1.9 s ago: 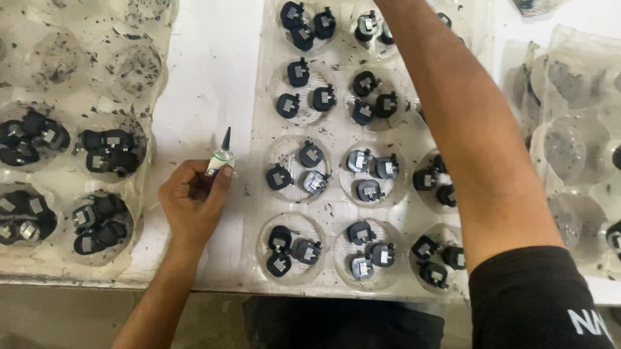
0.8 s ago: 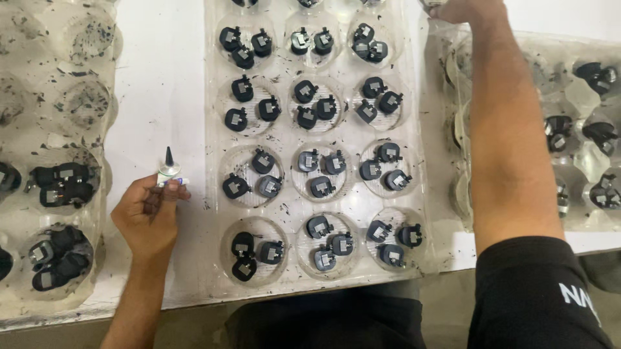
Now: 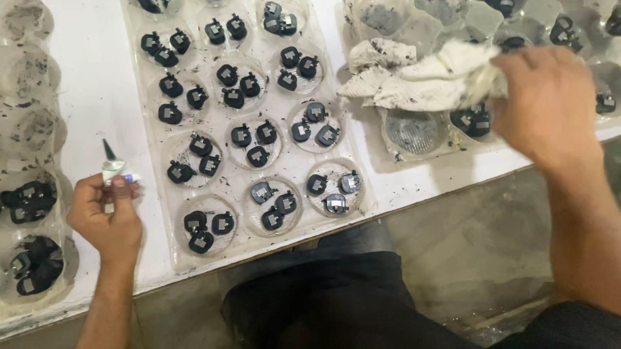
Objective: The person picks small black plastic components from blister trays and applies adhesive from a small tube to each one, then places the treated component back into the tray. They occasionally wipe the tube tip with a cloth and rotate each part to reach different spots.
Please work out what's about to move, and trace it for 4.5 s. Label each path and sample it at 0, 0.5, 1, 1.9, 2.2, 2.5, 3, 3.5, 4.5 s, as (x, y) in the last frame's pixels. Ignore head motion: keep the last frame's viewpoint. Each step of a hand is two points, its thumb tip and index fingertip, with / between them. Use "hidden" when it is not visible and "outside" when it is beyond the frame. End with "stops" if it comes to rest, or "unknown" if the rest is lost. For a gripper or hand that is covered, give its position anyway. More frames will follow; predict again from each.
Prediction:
small white adhesive tube with dark nozzle: (115, 169) (366, 154) (404, 200) (400, 161) (377, 173) (309, 212) (282, 214) (286, 217) (281, 231)
stained white cloth: (422, 78) (407, 90) (407, 90) (413, 108) (377, 138) (304, 183) (249, 193) (251, 199) (272, 203)
left hand: (119, 173)/(118, 179) (362, 165)/(355, 162) (395, 206)/(398, 195) (389, 117)/(393, 109) (344, 150)/(344, 141) (284, 206)/(277, 188) (238, 223)/(233, 216) (239, 219)/(233, 210) (253, 214)/(248, 208)
right hand: (498, 92)/(496, 63) (436, 223)/(412, 207) (420, 213)/(411, 186) (396, 168)/(395, 161) (367, 182)/(366, 169) (304, 225)/(305, 213) (284, 222)/(289, 209) (290, 227)/(287, 211) (288, 234)/(287, 240)

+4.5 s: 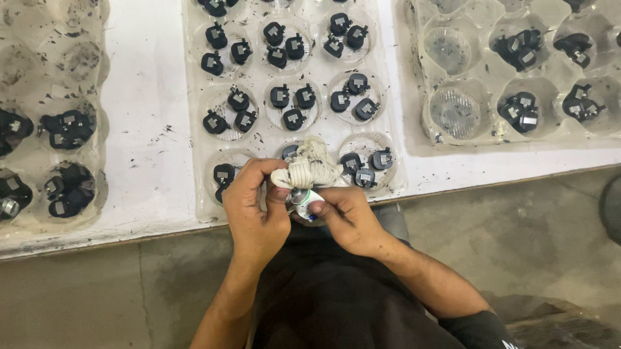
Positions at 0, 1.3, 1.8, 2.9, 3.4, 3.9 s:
small white adhesive tube with dark nozzle: (306, 201) (306, 207) (315, 211) (320, 200) (287, 188) (297, 191)
stained white cloth: (309, 167) (307, 171) (303, 171) (297, 172) (255, 183) (254, 184)
left hand: (286, 176)/(283, 168) (281, 183)/(282, 175) (277, 184)/(278, 174) (282, 193)/(270, 183) (245, 192)/(235, 185) (233, 197)/(224, 192)
right hand: (312, 203)/(310, 210) (316, 217)/(305, 222) (326, 228)/(311, 221) (334, 202)/(335, 200) (310, 181)/(294, 169) (308, 197)/(313, 178)

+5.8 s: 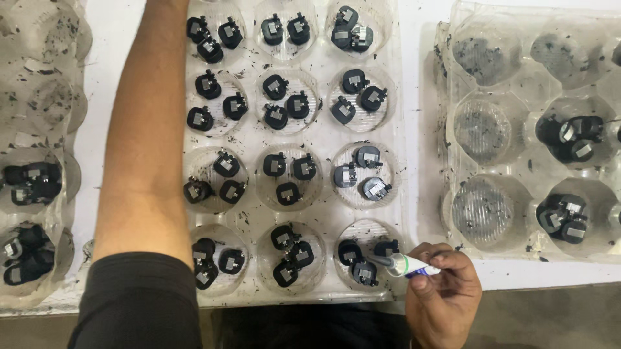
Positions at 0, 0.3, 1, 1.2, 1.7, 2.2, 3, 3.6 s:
small white adhesive tube with dark nozzle: (406, 266) (409, 261) (370, 320) (369, 328) (360, 318) (366, 316) (386, 317) (362, 320)
small black plastic component: hidden (231, 7) (299, 279) (299, 289) (305, 286) (309, 282) (319, 294) (321, 295)
right hand: (417, 278)/(434, 266) (416, 278)/(441, 271) (379, 331)/outside (376, 336)/outside (374, 316)/outside (381, 318)/outside (370, 326)/(420, 328) (362, 310)/(383, 339)

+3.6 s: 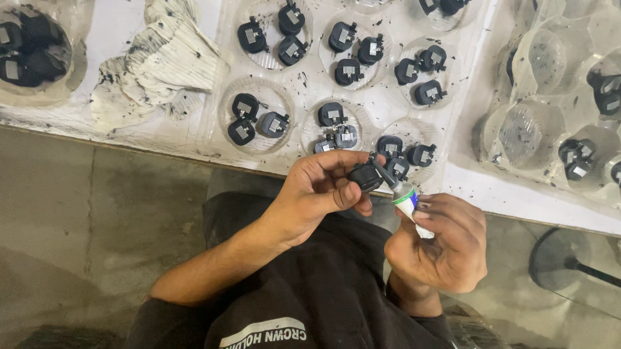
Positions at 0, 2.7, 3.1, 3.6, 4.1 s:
small white adhesive tube with dark nozzle: (406, 200) (458, 192) (413, 196) (404, 206) (403, 199)
small black plastic component: hidden hidden (306, 134) (358, 161) (360, 158)
right hand: (406, 192)/(425, 215) (449, 194)/(472, 206) (409, 199)/(430, 210) (398, 205)/(425, 218) (409, 195)/(422, 213)

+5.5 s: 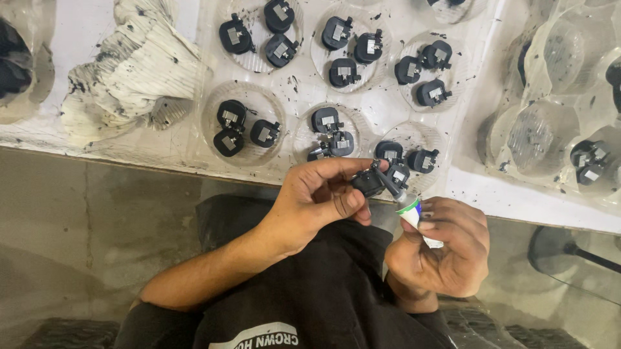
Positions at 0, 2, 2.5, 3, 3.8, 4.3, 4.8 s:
small white adhesive tube with dark nozzle: (410, 209) (410, 187) (449, 203) (427, 222) (426, 220) (440, 224) (434, 218)
small black plastic component: hidden hidden hidden (385, 169) (386, 172) (387, 182) (393, 188)
right hand: (414, 204)/(431, 223) (411, 193)/(427, 197) (440, 201)/(467, 214) (426, 220)/(450, 234) (433, 214)/(451, 235) (437, 224)/(461, 236) (440, 216)/(458, 233)

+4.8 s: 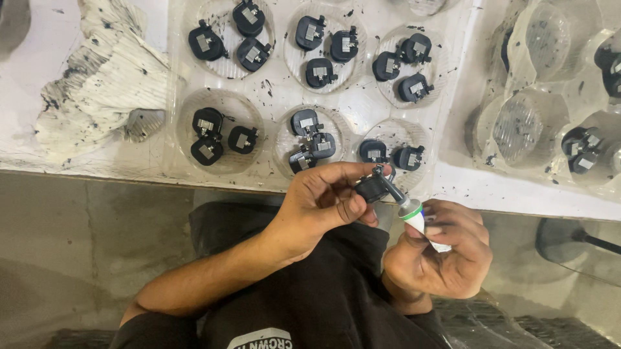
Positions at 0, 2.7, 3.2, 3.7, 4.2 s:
small white adhesive tube with dark nozzle: (413, 214) (440, 190) (398, 222) (388, 221) (393, 217)
small black plastic component: hidden hidden (314, 162) (345, 175) (346, 174)
left hand: (359, 202)/(373, 169) outside (346, 177)/(321, 146) (347, 189)/(348, 146) (341, 196)/(351, 143)
right hand: (419, 212)/(438, 229) (423, 189)/(450, 207) (388, 222)/(418, 233) (377, 219)/(411, 234) (388, 212)/(417, 227)

